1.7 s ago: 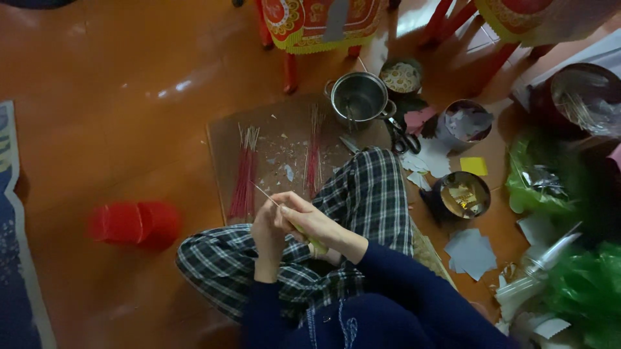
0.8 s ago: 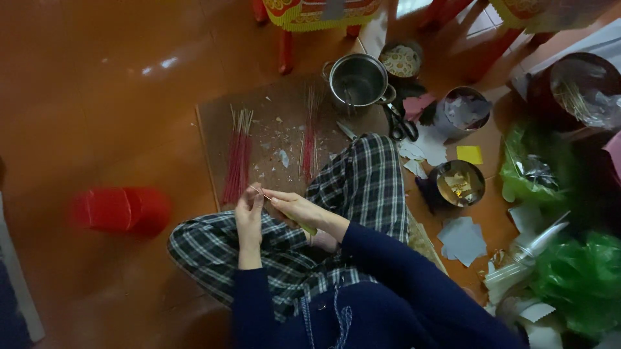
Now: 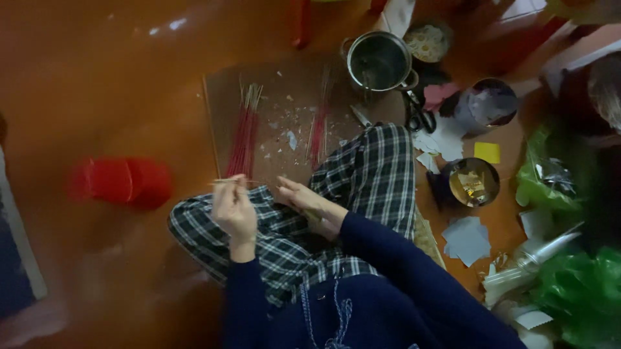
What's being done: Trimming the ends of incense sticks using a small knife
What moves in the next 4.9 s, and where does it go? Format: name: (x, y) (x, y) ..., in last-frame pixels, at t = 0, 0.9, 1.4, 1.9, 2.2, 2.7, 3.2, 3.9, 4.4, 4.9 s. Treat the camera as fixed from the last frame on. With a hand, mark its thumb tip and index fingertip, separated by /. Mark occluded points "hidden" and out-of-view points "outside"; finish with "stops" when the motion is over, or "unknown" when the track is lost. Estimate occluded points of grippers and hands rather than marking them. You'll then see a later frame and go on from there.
small knife with green handle: (299, 206) (326, 140) (329, 140) (312, 151) (303, 172) (316, 184) (298, 201) (304, 191) (301, 199) (303, 205)
red incense stick: (238, 181) (319, 127) hidden hidden hidden hidden hidden hidden hidden hidden
red incense stick: hidden hidden hidden (249, 132) (271, 163) (251, 190) (275, 185) (278, 182) (279, 185) (279, 188)
left hand: (238, 178)/(238, 179) (250, 153)/(249, 152) (254, 157)/(254, 158) (255, 141)/(257, 142) (264, 155)/(265, 148) (238, 165)/(240, 161) (270, 184)/(273, 175) (277, 184)/(277, 179) (278, 187)/(279, 181) (279, 192)/(278, 182)
right hand: (281, 183)/(277, 175) (319, 148)/(318, 146) (320, 139)/(325, 124) (303, 158)/(299, 158) (288, 180)/(292, 183) (303, 184)/(300, 180) (295, 197)/(277, 176) (305, 184)/(284, 172) (301, 193)/(281, 178) (300, 196)/(284, 176)

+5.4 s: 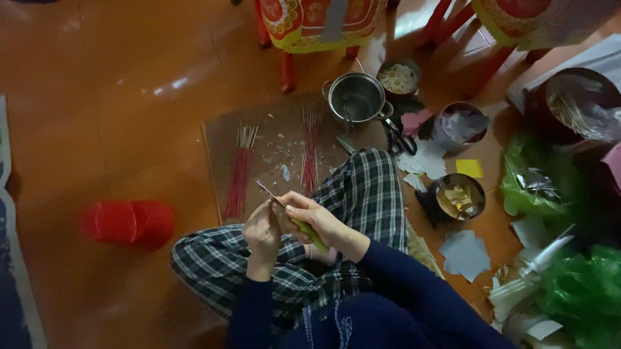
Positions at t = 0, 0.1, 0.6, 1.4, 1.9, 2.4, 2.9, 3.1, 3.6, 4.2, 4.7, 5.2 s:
small knife with green handle: (293, 216) (294, 216) (289, 211) (290, 233) (281, 212) (322, 176) (315, 181) (300, 196) (303, 212) (288, 218) stops
red incense stick: (273, 204) (273, 204) (278, 202) (266, 206) (224, 186) (311, 141) hidden hidden hidden hidden hidden hidden
red incense stick: hidden hidden hidden hidden hidden hidden (248, 156) (254, 161) (242, 206) (265, 210) (269, 206) (270, 202)
left hand: (272, 208)/(272, 201) (273, 208)/(272, 201) (274, 209)/(274, 201) (269, 203)/(265, 199) (232, 185)/(231, 185) (250, 190)/(247, 188) (260, 178)/(259, 179) (270, 178)/(269, 177) (213, 183)/(214, 183) (262, 206)/(263, 200) (266, 205)/(268, 199) (268, 202)/(268, 199)
right hand: (286, 208)/(278, 203) (286, 208)/(279, 204) (281, 203)/(268, 192) (273, 219)/(264, 209) (270, 217)/(271, 218) (313, 174)/(314, 174) (300, 180)/(300, 181) (282, 197)/(284, 200) (295, 225)/(296, 220) (287, 213)/(271, 200) (288, 212)/(272, 199) (285, 211)/(269, 195)

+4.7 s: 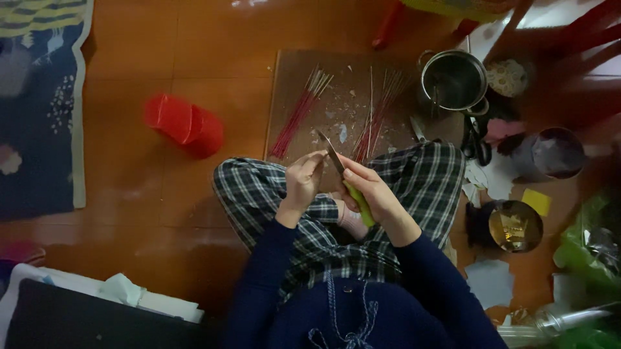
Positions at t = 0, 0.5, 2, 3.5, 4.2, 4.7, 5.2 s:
small knife with green handle: (344, 176) (347, 175) (333, 174) (344, 179) (349, 190) (332, 167) (372, 151)
red incense stick: (325, 159) (328, 156) (318, 159) (324, 163) (317, 147) (304, 131) (374, 115)
left hand: (323, 158)/(327, 153) (326, 156)/(328, 152) (322, 154)/(323, 148) (318, 173)/(320, 156) (327, 147)/(325, 144) (312, 120)/(315, 123) (313, 131)/(309, 124)
right hand: (345, 173)/(333, 154) (343, 171)/(332, 149) (337, 177)/(329, 144) (341, 167)/(333, 143) (333, 169)/(337, 154) (322, 166)/(318, 157) (366, 153)/(363, 154)

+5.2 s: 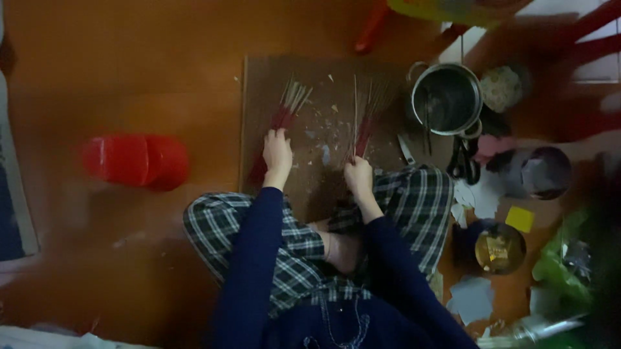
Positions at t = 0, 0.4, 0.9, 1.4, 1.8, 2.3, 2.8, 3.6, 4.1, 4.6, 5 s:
small knife with green handle: (353, 160) (350, 166) (312, 192) (320, 202) (323, 226) (329, 242) (327, 244) (324, 237) (325, 257) (332, 249) (334, 246)
red incense stick: hidden (291, 110) (268, 142) (229, 200) (279, 215) (304, 206) (305, 204) (300, 193) (298, 201) (306, 198) (302, 192)
left hand: (289, 140)/(284, 132) (283, 125)/(281, 126) (280, 156)/(276, 144) (216, 188)/(219, 177) (276, 207)/(283, 198) (302, 207)/(308, 196) (307, 207)/(309, 194) (306, 195)/(306, 183) (301, 200)/(304, 193) (307, 196)/(312, 188) (304, 191)/(306, 182)
right hand: (347, 164)/(345, 163) (341, 167)/(337, 153) (296, 196)/(301, 202) (308, 206)/(301, 202) (318, 224)/(306, 208) (329, 239)/(313, 214) (324, 242)/(309, 217) (323, 234)/(311, 216) (328, 262)/(313, 231) (334, 255)/(322, 217) (332, 238)/(317, 207)

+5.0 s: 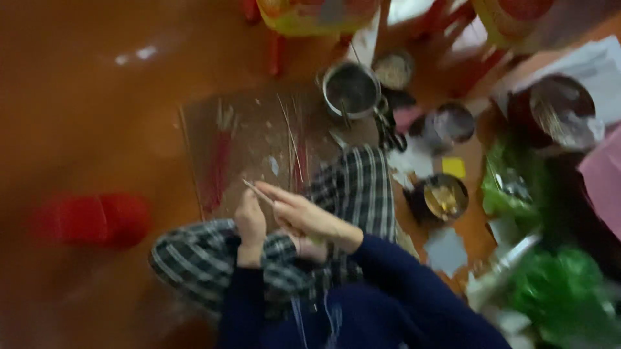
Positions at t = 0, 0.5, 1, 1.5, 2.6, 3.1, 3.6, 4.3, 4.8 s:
small knife with green handle: (278, 208) (273, 203) (282, 202) (298, 208) (325, 269) (318, 257) (300, 248) (271, 212) (272, 205)
red incense stick: (253, 191) (247, 188) (257, 187) (274, 192) (307, 264) (297, 255) (287, 244) (241, 211) (234, 183)
left hand: (254, 189)/(254, 182) (257, 194)/(258, 186) (257, 187)/(256, 179) (278, 189)/(276, 189) (314, 269)/(311, 271) (296, 259)/(300, 258) (296, 247)/(293, 251) (235, 225)/(232, 217) (218, 162)/(219, 161)
right hand: (273, 201)/(254, 180) (278, 209)/(256, 187) (274, 194)/(255, 175) (295, 203)/(274, 185) (333, 275)/(306, 262) (325, 260)/(293, 245) (315, 249)/(291, 247) (270, 210)/(256, 195) (269, 209)/(263, 208)

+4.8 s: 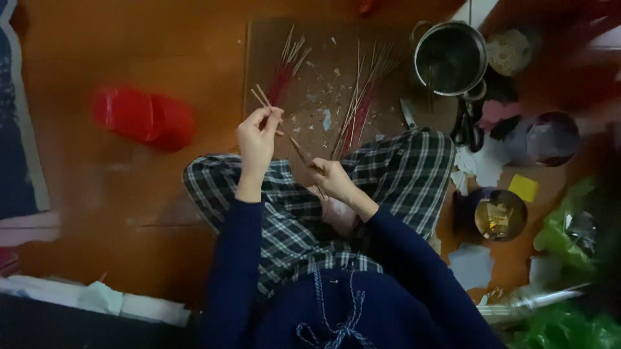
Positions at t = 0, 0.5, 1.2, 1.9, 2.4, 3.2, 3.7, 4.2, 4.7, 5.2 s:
small knife with green handle: (315, 169) (364, 140) (321, 159) (333, 206) (336, 210) (359, 239) (359, 233) (359, 248) (356, 244) (358, 234)
red incense stick: (286, 136) (365, 98) hidden hidden hidden hidden hidden hidden hidden hidden
red incense stick: hidden hidden (295, 130) (309, 177) (312, 181) (334, 214) (334, 206) (329, 206) (336, 216) (339, 223)
left hand: (279, 112)/(280, 111) (296, 123)/(293, 118) (300, 134)/(296, 130) (307, 174)/(312, 172) (312, 179)/(314, 177) (340, 213)/(339, 214) (338, 204)/(335, 210) (331, 210)/(324, 212) (343, 217)/(333, 222) (346, 222)/(342, 221)
right hand: (311, 172)/(305, 169) (354, 136)/(352, 135) (302, 165)/(301, 163) (333, 200)/(315, 172) (336, 204)/(318, 176) (365, 239)/(336, 207) (361, 234)/(340, 203) (355, 245)/(335, 210) (358, 245)/(342, 217) (366, 238)/(339, 212)

